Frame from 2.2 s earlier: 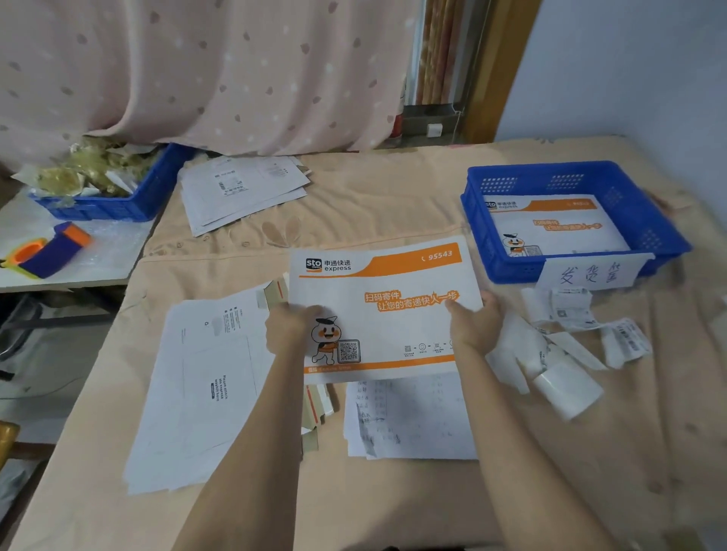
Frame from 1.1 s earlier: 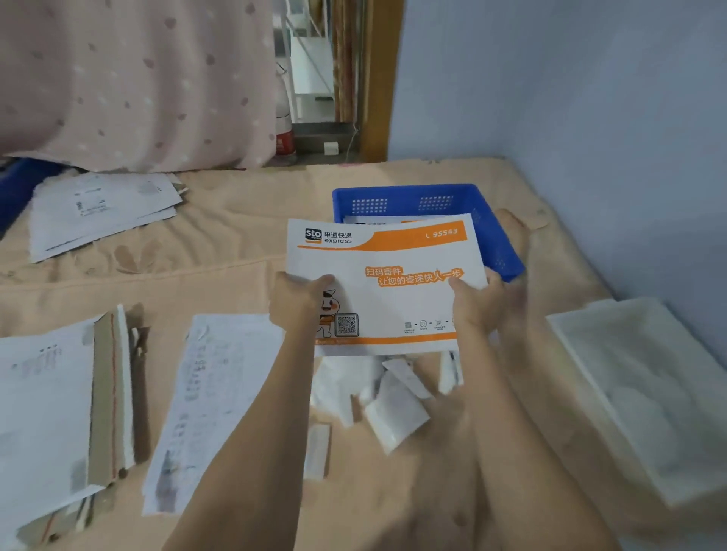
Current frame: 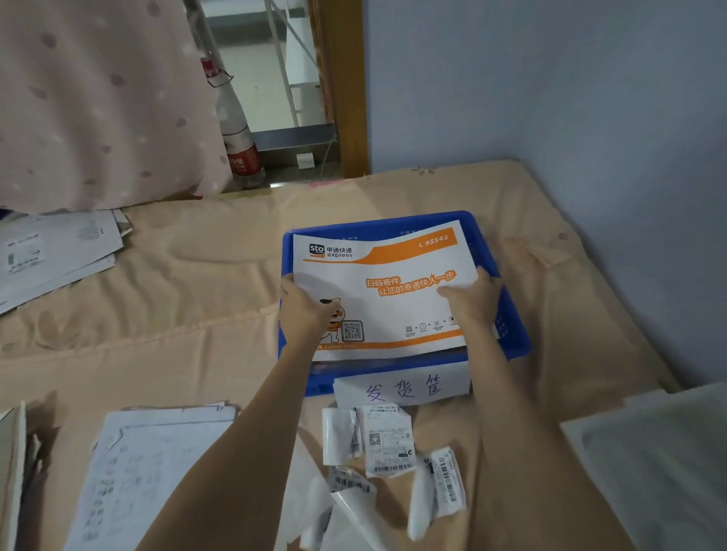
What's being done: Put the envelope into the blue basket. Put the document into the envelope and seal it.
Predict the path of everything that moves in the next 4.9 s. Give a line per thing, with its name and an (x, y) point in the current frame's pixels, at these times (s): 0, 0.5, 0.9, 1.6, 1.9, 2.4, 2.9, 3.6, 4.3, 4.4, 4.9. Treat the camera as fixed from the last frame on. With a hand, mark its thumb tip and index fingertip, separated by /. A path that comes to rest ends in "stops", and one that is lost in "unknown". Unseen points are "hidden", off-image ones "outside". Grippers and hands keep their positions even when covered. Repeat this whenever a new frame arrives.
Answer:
orange and white STO envelope: (386, 292) (395, 306) stops
white envelope with brown flap: (9, 477) (9, 477) (9, 477) (9, 477) (9, 477) (9, 477) (51, 504) (65, 495) (81, 481) (79, 481) (68, 475)
left hand: (339, 301)/(298, 280) (347, 322)/(301, 292) (343, 322)/(327, 297) (190, 395)/(193, 398) (114, 464)/(121, 464) outside outside outside outside outside outside
right hand: (439, 285)/(469, 271) (441, 301)/(473, 285) (437, 319)/(473, 294) (319, 341)/(312, 343) (224, 406)/(217, 411) (30, 494)/(19, 501) outside/(19, 524) outside/(3, 535) outside/(49, 494) (6, 520)/(48, 496) outside

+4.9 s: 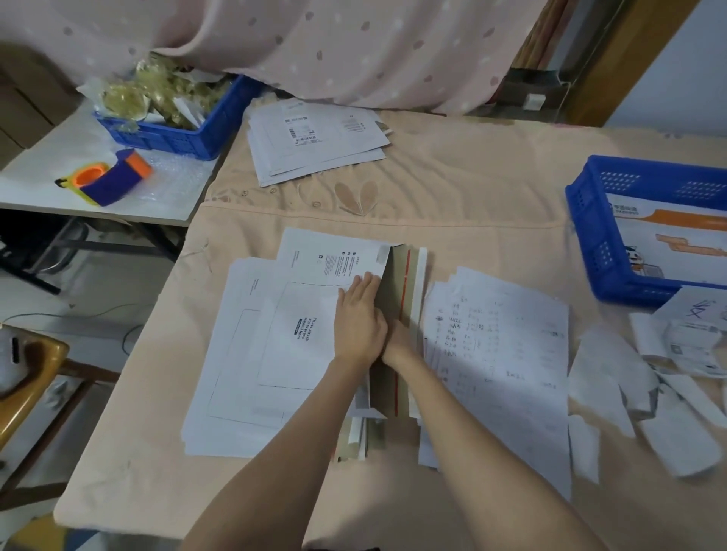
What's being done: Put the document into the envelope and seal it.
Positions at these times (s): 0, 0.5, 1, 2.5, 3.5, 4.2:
white envelope with brown flap: (324, 326) (320, 324) (316, 326) (340, 318) (365, 332) (350, 334)
handwritten paper document: (500, 369) (500, 369) (500, 369) (500, 369) (512, 369) (560, 349)
left hand: (365, 309)/(373, 272) (366, 304)/(365, 266) (364, 304)/(372, 273) (382, 294)/(397, 268) (419, 317)/(436, 291) (404, 321)/(417, 290)
right hand: (370, 322)/(361, 328) (362, 311)/(347, 309) (384, 283)/(365, 287) (415, 293)/(410, 286) (570, 371)/(580, 356) (625, 376)/(625, 359)

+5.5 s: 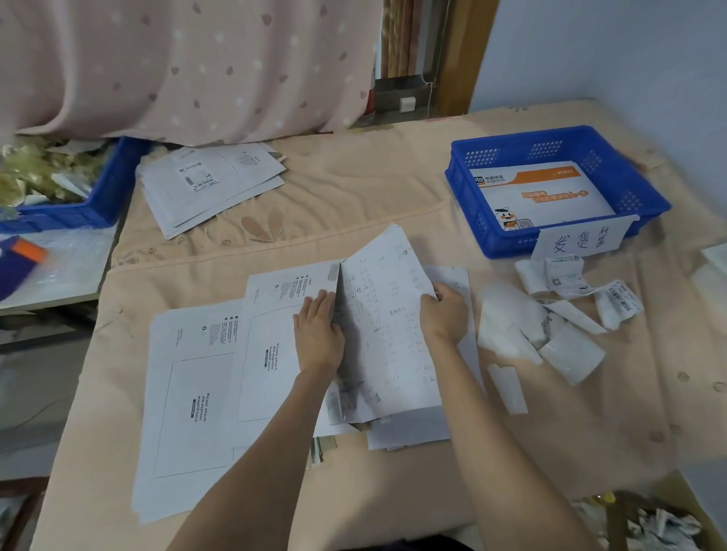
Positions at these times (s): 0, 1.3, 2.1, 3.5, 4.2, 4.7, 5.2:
white envelope with brown flap: (290, 352) (289, 347) (293, 344) (313, 330) (336, 322) (354, 333) (357, 341)
handwritten paper document: (381, 335) (350, 324) (336, 302) hidden hidden hidden hidden
left hand: (322, 324)/(326, 291) (317, 313)/(317, 275) (322, 305)/(320, 270) (308, 270)/(289, 247) (288, 249)/(255, 258) (297, 293)/(267, 312) (297, 308)/(276, 290)
right hand: (432, 306)/(425, 305) (351, 339)/(349, 318) (341, 317)/(339, 312) (380, 301)/(369, 287) (418, 263)/(419, 284) (411, 280)/(427, 265) (412, 287)/(416, 270)

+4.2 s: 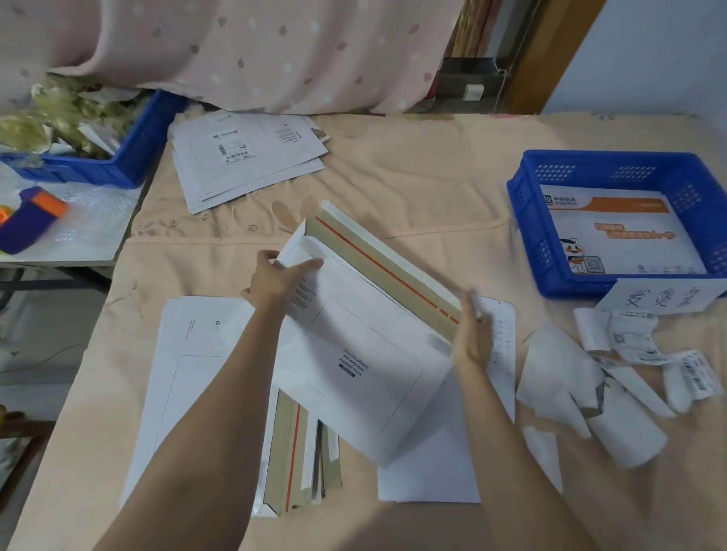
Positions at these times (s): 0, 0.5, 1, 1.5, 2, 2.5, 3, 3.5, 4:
white envelope with brown flap: (361, 347) (379, 363) (380, 370) (381, 374) stops
left hand: (320, 258)/(282, 258) (322, 308)/(287, 322) (320, 320)/(299, 297) (343, 337)/(327, 302) (343, 321)/(338, 322) (342, 327)/(334, 329) (344, 329)/(327, 324) (341, 331)/(321, 316) (338, 334)/(299, 308)
right hand: (465, 295)/(460, 315) (453, 311)/(473, 296) (451, 318)/(459, 299) (379, 322)/(378, 308) (383, 320)/(388, 322) (387, 312)/(392, 325) (400, 313)/(402, 315) (391, 311)/(380, 271) (381, 326)/(370, 316)

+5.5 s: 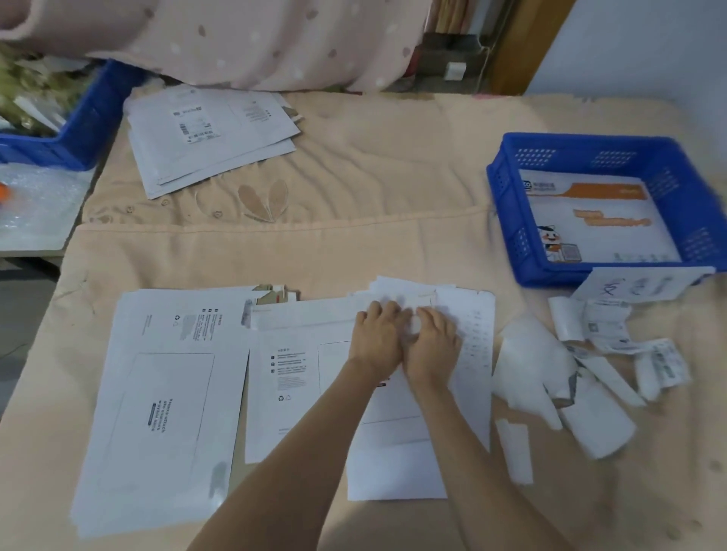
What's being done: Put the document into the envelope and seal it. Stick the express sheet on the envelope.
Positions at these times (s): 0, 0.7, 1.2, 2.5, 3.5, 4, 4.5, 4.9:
express shipping label: (611, 378) (611, 378) (611, 378) (587, 351) (571, 356) (573, 351) (576, 349) (571, 346)
left hand: (406, 325)/(410, 305) (405, 324)/(409, 295) (545, 382)/(548, 389) (608, 369)/(599, 363) (591, 354)/(595, 361) (611, 343)/(596, 351) (613, 352)/(630, 370) (596, 350)/(610, 358)
right hand: (410, 326)/(418, 311) (435, 310)/(431, 295) (587, 386)/(571, 359) (617, 383)/(613, 373) (625, 363)/(628, 380) (628, 364)/(617, 366) (627, 352)/(611, 359) (618, 361)/(608, 361)

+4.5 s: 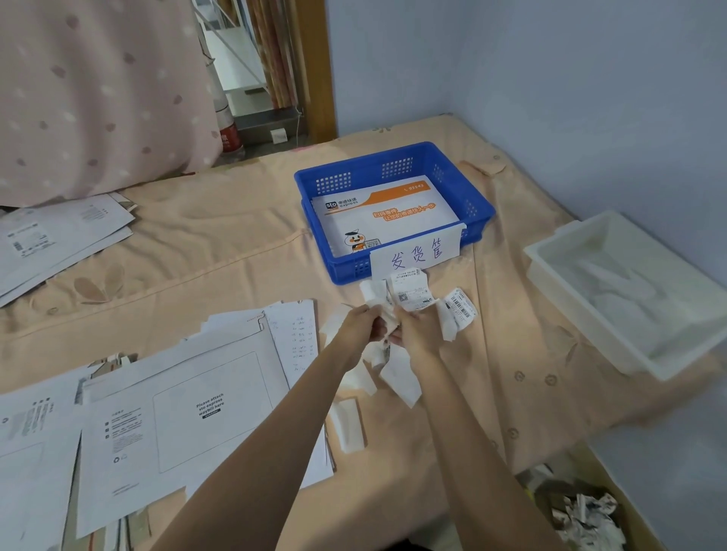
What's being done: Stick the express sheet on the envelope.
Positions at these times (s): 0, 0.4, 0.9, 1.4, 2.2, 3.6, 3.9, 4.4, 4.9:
express shipping label: (386, 320) (382, 320) (379, 315) (382, 317) (375, 313) (408, 310) (405, 310) (446, 314) (436, 293)
translucent label backing paper: hidden hidden hidden hidden hidden (354, 310) (343, 315) (313, 316) (376, 340)
left hand: (376, 311)/(382, 320) (366, 313)/(376, 316) (380, 295)/(383, 316) (355, 293)/(365, 317) (354, 292)/(357, 312) (343, 296)/(342, 318) (345, 325)/(337, 324) (314, 327)/(309, 327) (377, 320)/(352, 329)
right hand: (395, 307)/(387, 317) (388, 317)/(382, 319) (392, 297)/(380, 312) (397, 285)/(385, 294) (371, 303)/(379, 306) (418, 296)/(427, 300) (417, 301)/(427, 303) (455, 303)/(459, 304) (453, 289)/(442, 300)

